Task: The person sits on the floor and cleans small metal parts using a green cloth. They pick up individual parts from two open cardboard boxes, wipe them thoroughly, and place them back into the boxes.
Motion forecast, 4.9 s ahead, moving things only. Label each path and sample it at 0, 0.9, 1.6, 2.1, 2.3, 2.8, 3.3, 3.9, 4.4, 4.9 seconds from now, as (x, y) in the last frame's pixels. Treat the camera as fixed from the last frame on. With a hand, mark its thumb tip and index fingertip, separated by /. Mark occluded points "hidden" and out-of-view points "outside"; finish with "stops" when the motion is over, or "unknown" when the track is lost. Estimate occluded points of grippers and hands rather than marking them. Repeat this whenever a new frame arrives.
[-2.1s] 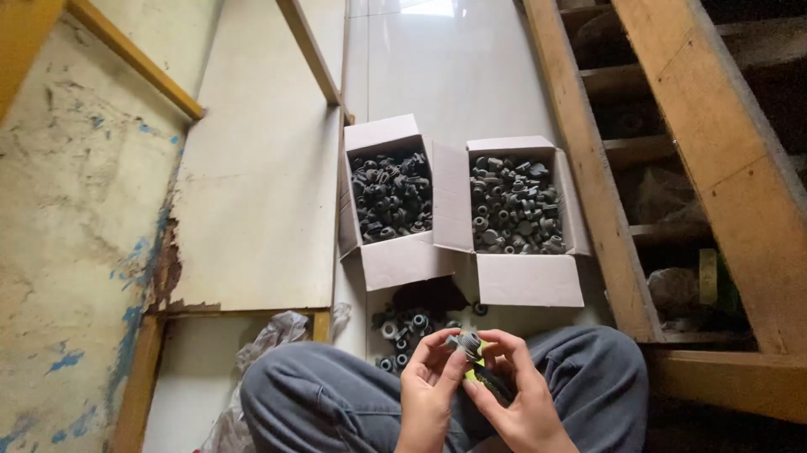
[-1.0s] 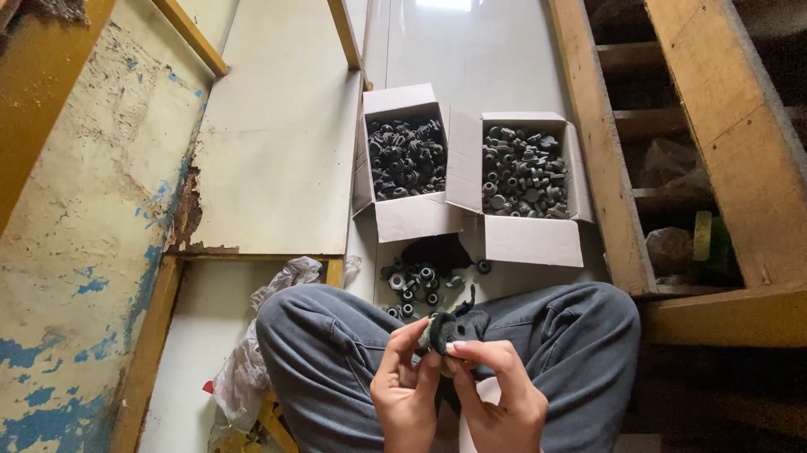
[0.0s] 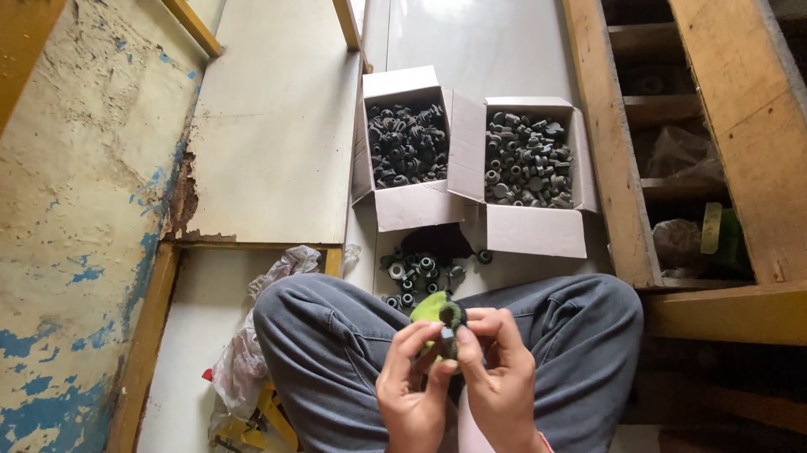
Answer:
green cloth with black edge: (438, 313) (451, 327) (441, 325) (444, 332) (443, 335) (452, 343) (435, 317) (466, 343) (443, 319) (439, 326)
small grey threaded part: (446, 337) (450, 355) (448, 353) (430, 338) (432, 341) (430, 337) (439, 349) (438, 352) (439, 358) (438, 364)
left hand: (447, 362)/(439, 330) (441, 379)/(433, 323) (455, 365)/(443, 335) (427, 353)/(433, 329) (421, 356)/(433, 339) (409, 337)/(434, 323) (463, 363)/(441, 332) (429, 371)/(425, 336) (429, 363)/(435, 344) (429, 358)/(433, 354)
right hand: (465, 333)/(466, 339) (464, 338)/(475, 340) (465, 340)/(472, 338) (459, 352)/(452, 328) (454, 357)/(447, 333) (471, 345)/(468, 334) (458, 352)/(469, 349) (491, 332)/(477, 318) (460, 363)/(455, 350) (463, 371)/(442, 353)

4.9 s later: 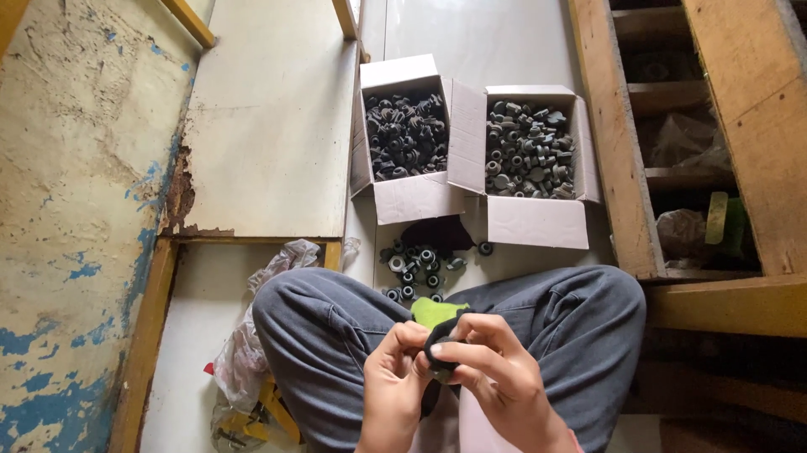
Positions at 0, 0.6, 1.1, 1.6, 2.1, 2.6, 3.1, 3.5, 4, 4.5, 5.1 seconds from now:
green cloth with black edge: (439, 322) (464, 343) (455, 329) (446, 325) (450, 332) (441, 319) (449, 324) (460, 334) (446, 317) (442, 323) (452, 336)
small grey threaded part: (438, 360) (444, 345) (450, 347) (452, 336) (449, 340) (450, 335) (454, 341) (445, 341) (441, 344) (454, 338) (440, 335)
left hand: (429, 354)/(432, 350) (438, 345)/(443, 324) (442, 357)/(449, 340) (434, 339)/(439, 345) (446, 359)/(438, 327) (450, 353)/(442, 322) (445, 351)/(440, 326) (453, 355)/(437, 313) (449, 361)/(413, 318) (460, 363)/(449, 343) (430, 343)/(430, 317)
right hand: (463, 368)/(442, 349) (483, 349)/(475, 333) (493, 346)/(478, 338) (480, 347)/(472, 336) (473, 338)/(464, 336) (465, 339)/(466, 335) (467, 359)/(477, 365) (476, 350)/(484, 357) (467, 350)/(462, 334) (471, 351)/(470, 348) (461, 357)/(465, 349)

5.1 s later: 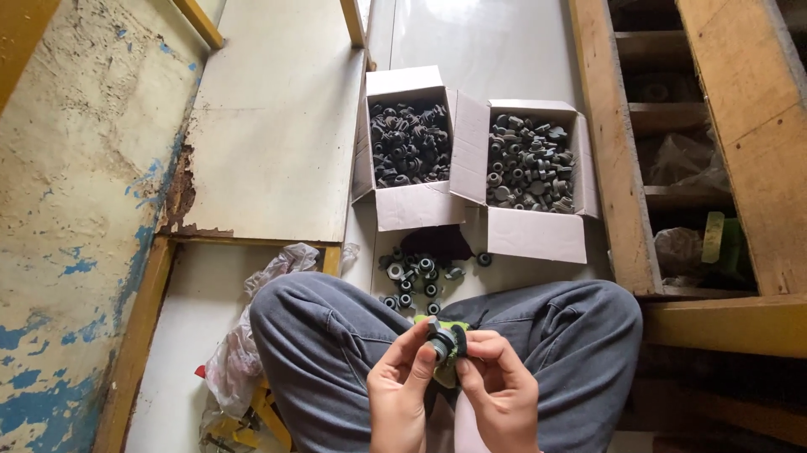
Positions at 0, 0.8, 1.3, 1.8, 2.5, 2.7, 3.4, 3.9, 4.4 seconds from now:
green cloth with black edge: (453, 342) (453, 338) (466, 343) (447, 337) (449, 338) (447, 339) (445, 330) (473, 353) (446, 335)
small grey threaded part: (440, 341) (441, 344) (449, 344) (439, 348) (443, 365) (433, 351) (448, 361) (447, 345) (459, 364)
left hand: (430, 349)/(430, 323) (435, 349)/(438, 324) (440, 352)/(425, 314) (447, 366)/(423, 339) (450, 384)/(445, 347) (430, 368)/(436, 339) (474, 379)/(436, 338) (450, 366)/(438, 317) (466, 371)/(455, 344)
right hand: (461, 364)/(465, 356) (461, 364)/(464, 342) (480, 361)/(477, 358) (462, 371)/(456, 358) (468, 373)/(459, 349) (451, 389)/(451, 376) (471, 369)/(465, 344) (489, 355)/(487, 345) (478, 357)/(477, 354)

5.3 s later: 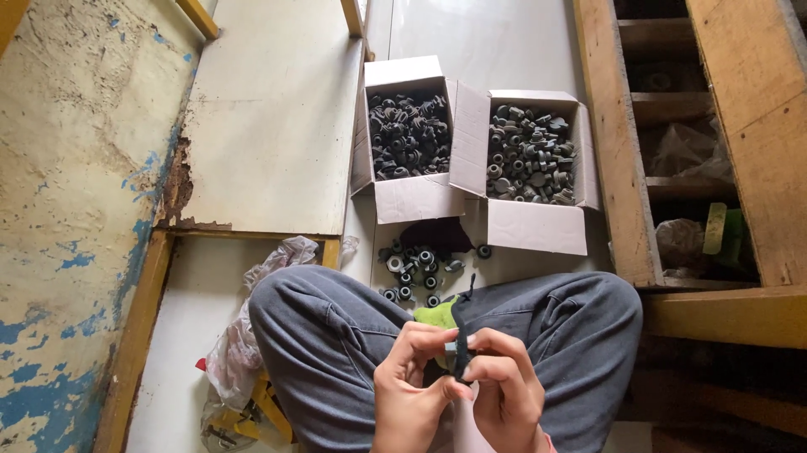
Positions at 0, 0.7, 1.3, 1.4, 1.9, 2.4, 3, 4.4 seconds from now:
left hand: (476, 379)/(454, 336) (437, 364)/(447, 330) (436, 352)/(442, 322) (449, 354)/(451, 323) (450, 363)/(452, 333) (455, 367)/(452, 336) (437, 388)/(451, 333) (430, 352)/(448, 355)
right hand: (483, 367)/(472, 374) (467, 366)/(461, 365) (469, 353)/(464, 337) (478, 348)/(470, 331) (482, 350)/(467, 346) (484, 343)/(479, 347) (461, 377)/(473, 338) (447, 358)/(458, 333)

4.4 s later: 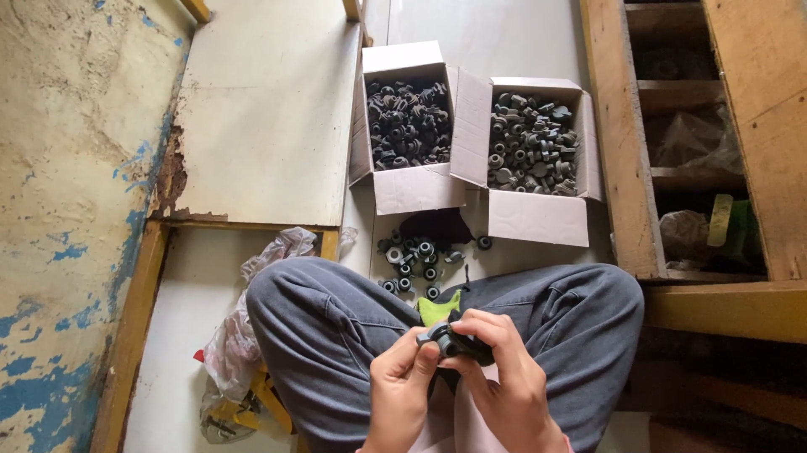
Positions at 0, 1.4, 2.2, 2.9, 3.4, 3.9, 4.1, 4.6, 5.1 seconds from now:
green cloth with black edge: (445, 313) (444, 313) (435, 306) (450, 314) (467, 315) (497, 270) (509, 243) (506, 250) (519, 263)
small grey threaded part: (440, 340) (443, 338) (444, 339) (421, 272) (430, 268) hidden hidden hidden hidden
small grey threaded part: hidden hidden hidden hidden hidden hidden (512, 179) (508, 176) (501, 223)
left hand: (432, 347)/(451, 349) (434, 344)/(429, 325) (430, 334)/(436, 321) (420, 272)/(414, 257) (423, 273)/(423, 257) (496, 205)/(501, 196) (500, 195)/(506, 172) (500, 182)/(500, 165) (503, 243)/(493, 221)
right hand: (450, 353)/(461, 328) (463, 359)/(475, 344) (464, 347)/(466, 335) (449, 271)/(447, 260) (484, 276)/(481, 278) (534, 201)/(534, 202) (517, 191)/(520, 190) (511, 192)/(516, 197) (520, 240)/(516, 239)

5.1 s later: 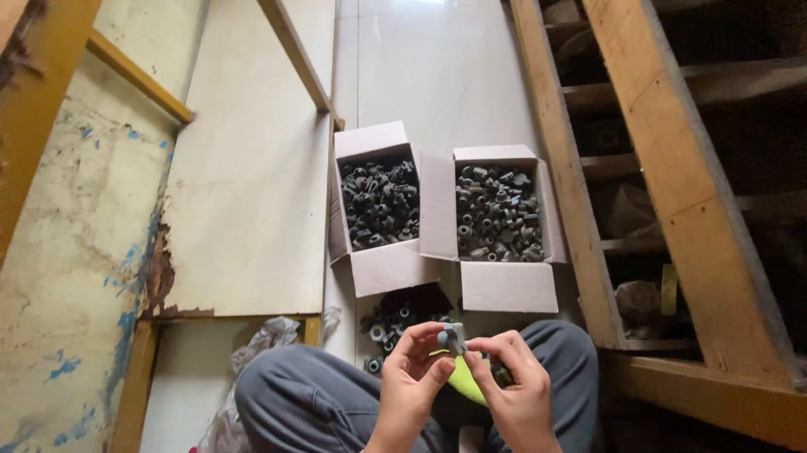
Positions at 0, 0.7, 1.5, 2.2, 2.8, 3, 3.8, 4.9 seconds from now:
green cloth with black edge: (470, 376) (458, 378) (457, 374) (433, 438) (440, 380) (446, 421) (422, 436) (424, 420)
small grey threaded part: (451, 337) (438, 388) (443, 412) (419, 423) (431, 427) (434, 428) (411, 401) (395, 373)
left hand: (452, 361)/(446, 330) (431, 409)/(433, 372) (424, 420)/(433, 397) (414, 439)/(419, 415) (427, 425)/(424, 410) (426, 425)/(430, 413) (399, 401)/(396, 398) (388, 380)/(382, 377)
right hand: (469, 354)/(467, 350) (452, 400)/(448, 392) (500, 365)/(490, 353) (467, 433)/(431, 420) (460, 416)/(441, 407) (461, 419)/(455, 397) (434, 409)/(420, 390) (459, 410)/(452, 403)

